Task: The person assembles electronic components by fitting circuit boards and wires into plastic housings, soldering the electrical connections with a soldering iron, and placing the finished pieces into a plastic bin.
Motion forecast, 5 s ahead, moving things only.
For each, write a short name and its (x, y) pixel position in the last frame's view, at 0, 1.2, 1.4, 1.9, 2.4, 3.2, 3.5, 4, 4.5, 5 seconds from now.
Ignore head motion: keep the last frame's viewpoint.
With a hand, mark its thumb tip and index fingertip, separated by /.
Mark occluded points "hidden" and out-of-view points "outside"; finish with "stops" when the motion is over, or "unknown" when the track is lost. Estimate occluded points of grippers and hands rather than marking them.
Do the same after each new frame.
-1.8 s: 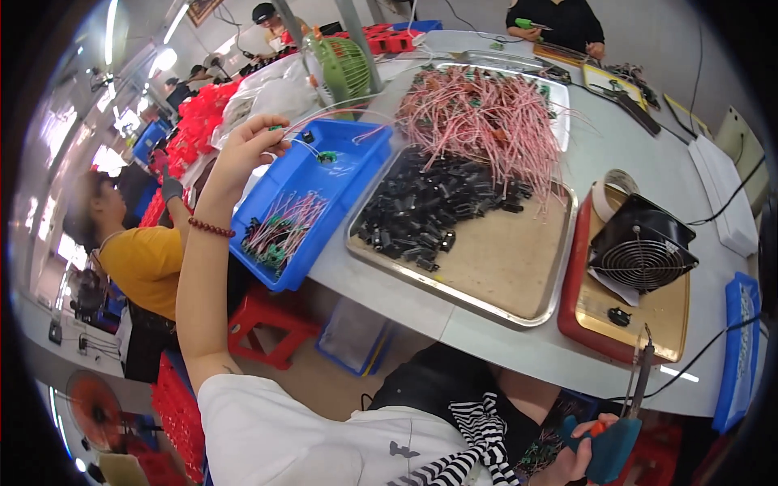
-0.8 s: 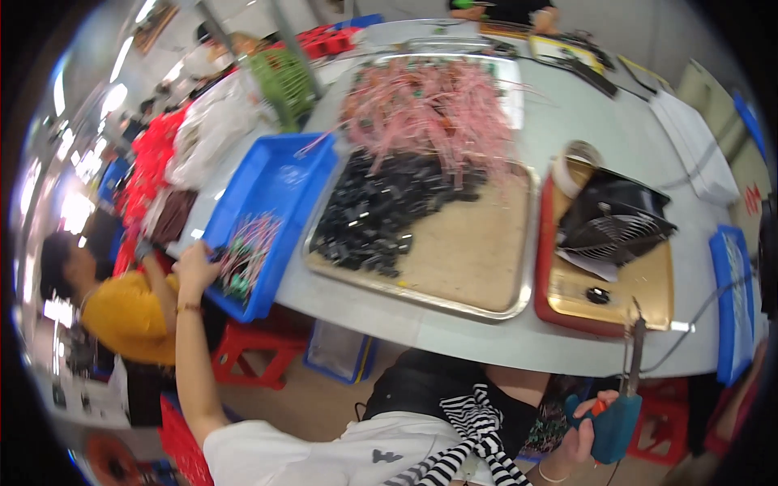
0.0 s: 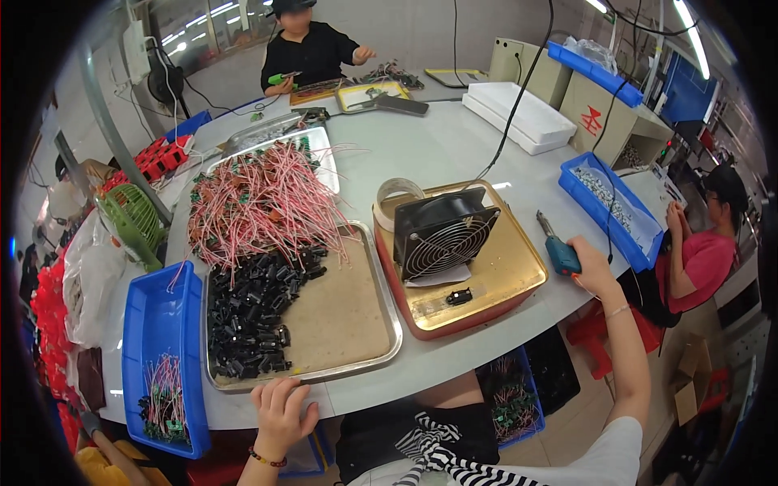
left hand: (311, 404)/(303, 389) (297, 385)/(295, 388) (288, 385)/(286, 390) (287, 391)/(287, 394) (300, 403)/(298, 405) (318, 165)/(314, 159) (299, 137)/(301, 137) (313, 169)/(308, 167) (293, 145)/(291, 152) (298, 149)/(290, 150)

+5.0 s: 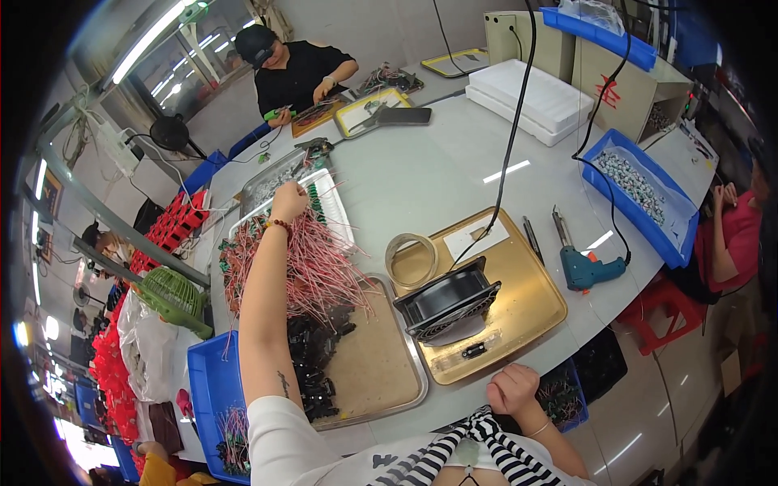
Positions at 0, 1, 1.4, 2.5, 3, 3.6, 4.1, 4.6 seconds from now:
small green circuit board with pink wires: hidden hidden hidden (397, 417) (418, 416) (430, 422) (431, 424) (459, 403)
left hand: (309, 196)/(302, 197) (196, 263)/(197, 238) (341, 438)/(354, 436) (395, 413)/(398, 407) (412, 417)/(422, 402) (430, 428)/(428, 418) (421, 427)/(420, 420) (341, 397)/(339, 395)
right hand: (491, 382)/(501, 387) (476, 382)/(487, 385) (465, 420)/(462, 412) (411, 426)/(411, 413) (426, 423)/(423, 414) (440, 423)/(441, 417) (441, 426)/(444, 422) (464, 406)/(465, 406)

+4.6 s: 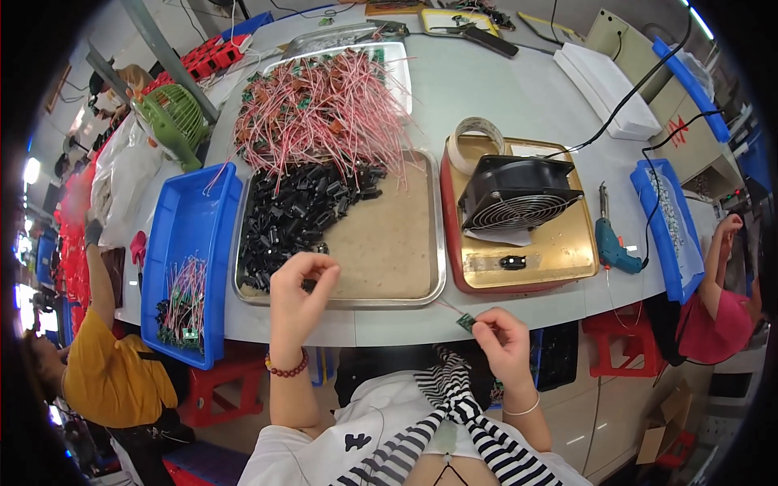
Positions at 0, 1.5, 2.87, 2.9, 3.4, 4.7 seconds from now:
small green circuit board with pink wires: (467, 322) (447, 325) (446, 326) (450, 326) (477, 256) hidden
left hand: (337, 271)/(335, 268) (462, 331)/(459, 324) (465, 328)/(463, 322) (469, 329)/(468, 324) (487, 261)/(487, 254) (492, 267)/(500, 258)
right hand: (472, 327)/(472, 328) (478, 326)/(484, 323) (473, 353)/(480, 349) (475, 355)/(482, 351) (560, 334)/(559, 337) (618, 270)/(618, 239)

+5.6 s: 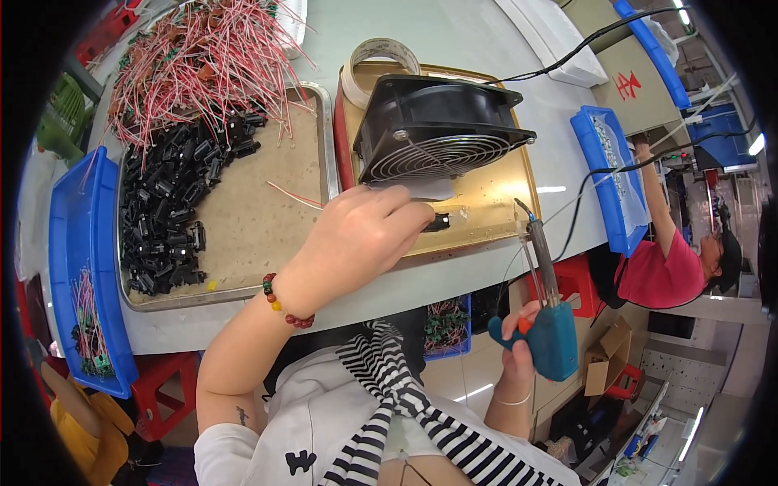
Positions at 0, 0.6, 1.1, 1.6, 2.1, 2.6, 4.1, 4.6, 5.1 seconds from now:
teal soldering gun: (551, 322) (542, 323) (550, 336) (540, 349) (501, 341) (497, 339) (506, 347) (504, 346) (513, 349)
left hand: (416, 225)/(421, 217) (413, 227)/(414, 222) (413, 225)/(414, 221) (414, 223)/(414, 218) (414, 225)/(414, 220) (416, 226)/(414, 219) (414, 225)/(415, 217) (415, 223)/(415, 217) (393, 243)/(422, 229)
right hand: (517, 346)/(530, 305) (514, 322)/(540, 311) (511, 333)/(531, 323) (495, 349)/(511, 336) (464, 354)/(473, 340) (460, 353)/(467, 343) (469, 357)/(475, 336) (469, 358)/(473, 336) (475, 364)/(479, 333)

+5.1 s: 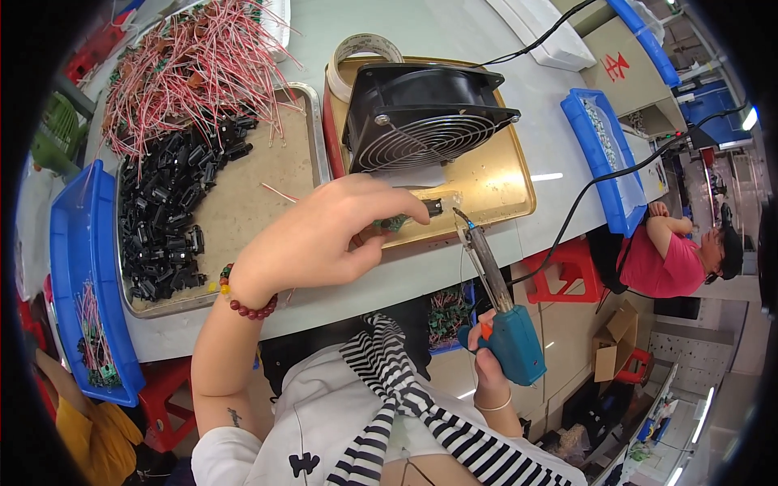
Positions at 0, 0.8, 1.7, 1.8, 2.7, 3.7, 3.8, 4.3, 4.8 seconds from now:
small green circuit board with pink wires: (391, 224) (380, 207) hidden hidden (384, 180) stops
left hand: (386, 231)/(413, 214) (374, 226)/(379, 216) (392, 217)/(397, 204) (390, 215)/(393, 206) stops

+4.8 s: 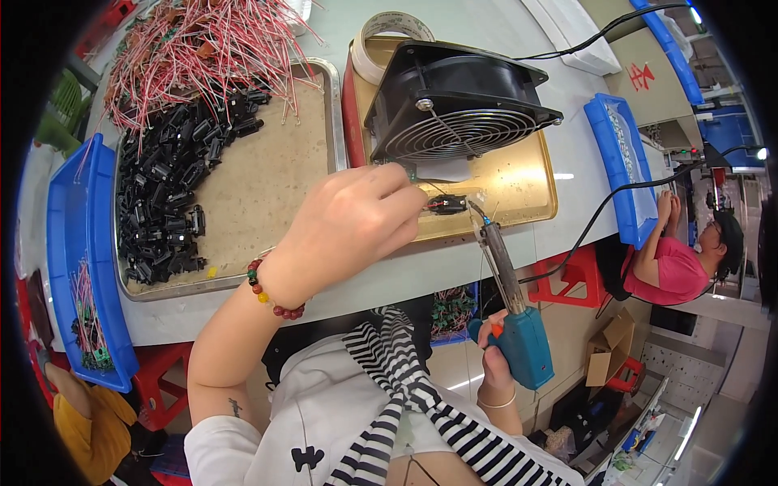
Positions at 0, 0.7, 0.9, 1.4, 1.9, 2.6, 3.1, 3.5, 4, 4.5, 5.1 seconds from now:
teal soldering gun: (524, 330) (523, 327) (515, 322) (524, 303) (521, 284) (530, 281) (535, 288) (523, 325) (574, 355) (594, 377) (593, 398)
small green circuit board with pink wires: (408, 171) (411, 178) (405, 207) (350, 237) (278, 279) (43, 281) (86, 334) hidden hidden hidden hidden
small black plastic housing: (449, 204) (449, 204) (449, 204) (449, 204) (344, 298) (36, 306) (75, 331) hidden hidden hidden hidden
left hand: (404, 211)/(409, 203) (413, 206)/(391, 198) (424, 226)/(389, 204) (413, 213)/(402, 203) (296, 308)/(286, 272) unknown
right hand: (486, 345)/(489, 322) (486, 337)/(492, 320) (484, 330)/(489, 317) (488, 323)/(496, 299) (503, 306)/(497, 285) (480, 305)/(493, 272) (477, 310)/(489, 271) (485, 339)/(503, 299) (542, 379)/(546, 344) (565, 393)/(573, 360) (562, 404)/(578, 375)

